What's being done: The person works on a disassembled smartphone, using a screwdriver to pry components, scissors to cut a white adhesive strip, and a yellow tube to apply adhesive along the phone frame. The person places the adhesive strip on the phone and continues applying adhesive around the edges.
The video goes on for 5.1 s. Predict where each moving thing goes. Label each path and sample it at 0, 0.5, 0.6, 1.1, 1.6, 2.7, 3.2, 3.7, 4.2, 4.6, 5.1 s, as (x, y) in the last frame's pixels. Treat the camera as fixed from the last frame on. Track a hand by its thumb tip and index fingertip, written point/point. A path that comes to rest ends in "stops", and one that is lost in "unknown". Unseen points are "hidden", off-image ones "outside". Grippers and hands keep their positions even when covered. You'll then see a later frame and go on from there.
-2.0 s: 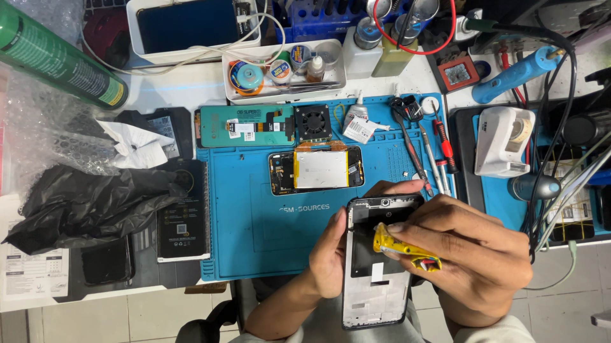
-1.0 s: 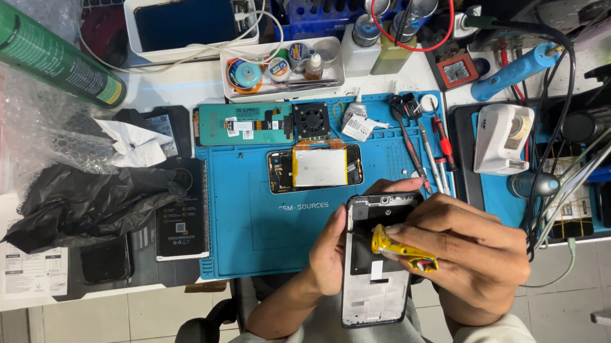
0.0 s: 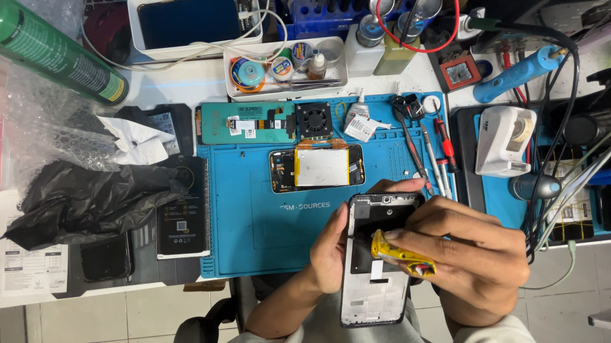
yellow adhesive tube: (397, 253) (396, 255) (397, 259) (397, 261) (397, 264) (397, 271) (396, 272) (393, 276) (391, 279) stops
right hand: (398, 274)/(401, 223) (398, 279)/(400, 225) (397, 278)/(399, 227) (395, 283)/(398, 231) (397, 283)/(398, 231) (401, 289)/(392, 243) (409, 297)/(393, 246) (405, 299)/(391, 249) (404, 299)/(388, 252) stops

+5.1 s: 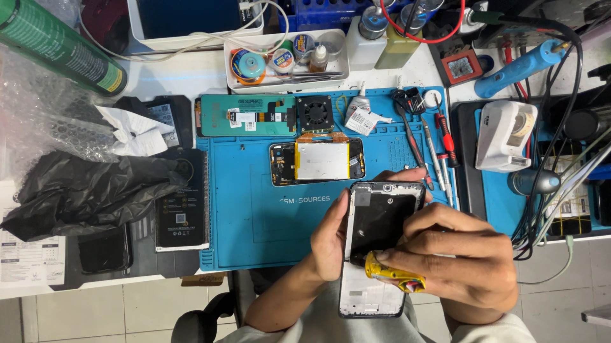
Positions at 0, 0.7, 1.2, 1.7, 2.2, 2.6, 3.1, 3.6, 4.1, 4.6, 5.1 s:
black and silver phone frame: (379, 248) (380, 247) (380, 245) (379, 243) (379, 242) (380, 242) (377, 237) (377, 237) (376, 236) (351, 162) (365, 164)
yellow adhesive tube: (390, 272) (391, 277) (390, 278) (387, 282) (386, 284) (384, 282) (385, 279) (384, 278) (393, 292) (407, 248) (378, 225)
left hand: (342, 185)/(416, 175) (342, 185)/(417, 175) (342, 180)/(416, 174) (340, 179)/(414, 173) (340, 177)/(413, 169) (339, 174)/(415, 168) (339, 171)/(412, 163) (338, 171)/(411, 163) (336, 168)/(409, 159) (298, 117)/(352, 88) (318, 122)/(358, 82)
right hand: (402, 291)/(388, 248) (400, 292)/(389, 252) (399, 294)/(386, 253) (396, 297)/(383, 259) (398, 300)/(383, 260) (400, 301)/(382, 261) (403, 298)/(383, 258) (403, 297)/(384, 255) (410, 309)/(391, 267) (394, 250)/(403, 225) (369, 227)/(382, 203)

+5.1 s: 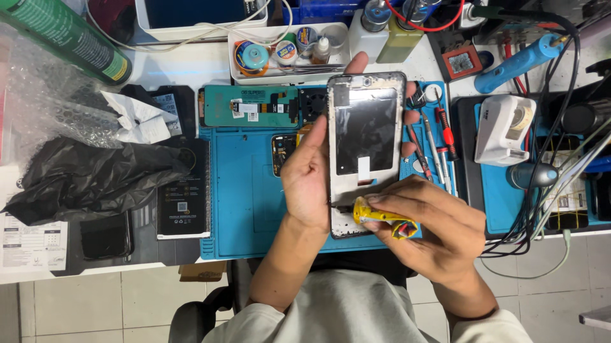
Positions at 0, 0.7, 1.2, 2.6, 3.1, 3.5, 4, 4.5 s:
yellow adhesive tube: (379, 215) (381, 220) (382, 220) (382, 226) (380, 226) (377, 233) (375, 236) (374, 239)
left hand: (319, 111)/(360, 72) (321, 117)/(364, 82) (321, 119)/(366, 84) (323, 120)/(370, 86) stops
right hand: (369, 217)/(383, 193) (369, 223)/(383, 196) (370, 225)/(383, 196) (372, 233)/(382, 199) (373, 237)/(380, 201) (371, 241)/(378, 205) (372, 243)/(378, 204) (374, 248)/(376, 211)

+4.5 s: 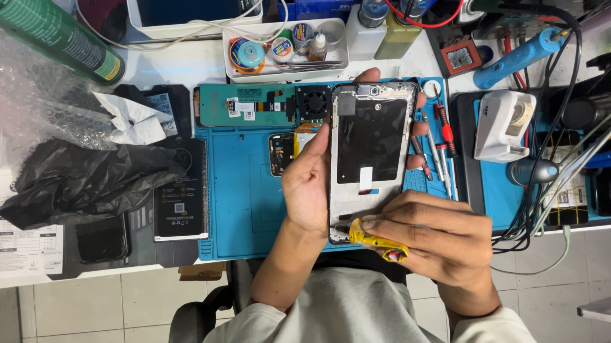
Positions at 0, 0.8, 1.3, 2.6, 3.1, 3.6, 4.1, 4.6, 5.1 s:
black and silver phone frame: (368, 162) (368, 161) (367, 160) (367, 159) (364, 159) (281, 187) (274, 263) stops
yellow adhesive tube: (374, 240) (375, 242) (373, 244) (370, 251) (370, 250) (435, 220) (410, 234) (392, 239) (392, 240)
left hand: (322, 119)/(371, 86) (323, 119)/(370, 87) (321, 116)/(369, 85) (319, 116)/(367, 84) (320, 116)/(366, 85) (224, 247)/(256, 124) (216, 299)/(241, 240) (220, 335)/(230, 230) (217, 340)/(239, 233)
right hand: (374, 249)/(376, 211) (374, 255)/(374, 216) (377, 258)/(372, 219) (379, 263)/(369, 223) (380, 262)/(370, 225) (420, 223)/(423, 203) (398, 236)/(394, 216) (377, 235)/(378, 215) (374, 235)/(378, 216)

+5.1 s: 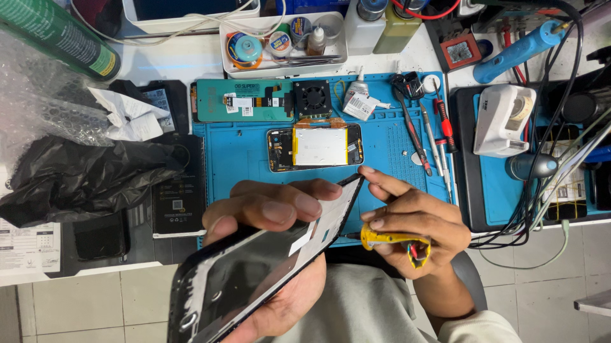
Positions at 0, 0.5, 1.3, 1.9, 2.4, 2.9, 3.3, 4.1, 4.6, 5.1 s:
black and silver phone frame: (271, 263) (269, 261) (267, 254) (264, 247) (261, 242) (264, 241) (264, 239) (263, 234) (265, 226) (263, 222)
yellow adhesive tube: (391, 238) (394, 236) (395, 237) (395, 236) (392, 239) (394, 238) (398, 236) stops
left hand: outside/(235, 235) outside/(230, 225) (203, 340)/(237, 218) (196, 328)/(233, 204) (193, 318)/(235, 198) (191, 318)/(238, 197) (190, 315)/(236, 191) (186, 302)/(237, 186) (186, 286)/(239, 175) (181, 280)/(241, 170)
right hand: (374, 233)/(378, 214) (375, 230)/(379, 212) (372, 229)/(381, 212) (372, 228)/(382, 209) (373, 230)/(383, 210) (372, 227)/(383, 211) (376, 223)/(385, 210) (376, 225)/(387, 212) (380, 219)/(390, 209) (379, 221)/(392, 210)

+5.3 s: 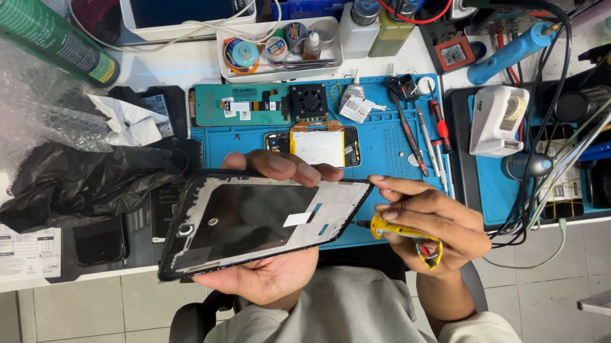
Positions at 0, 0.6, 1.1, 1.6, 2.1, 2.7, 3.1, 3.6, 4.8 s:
yellow adhesive tube: (402, 231) (403, 230) (406, 230) (409, 227) (412, 226) (412, 225) (416, 223) (405, 232) (413, 226)
right hand: (382, 222)/(392, 208) (385, 215)/(392, 206) (387, 218)/(395, 205) (389, 215)/(399, 204) (392, 213)/(400, 202) (391, 212)/(400, 202) (395, 210)/(405, 200) (383, 218)/(395, 208) (393, 214)/(403, 203)

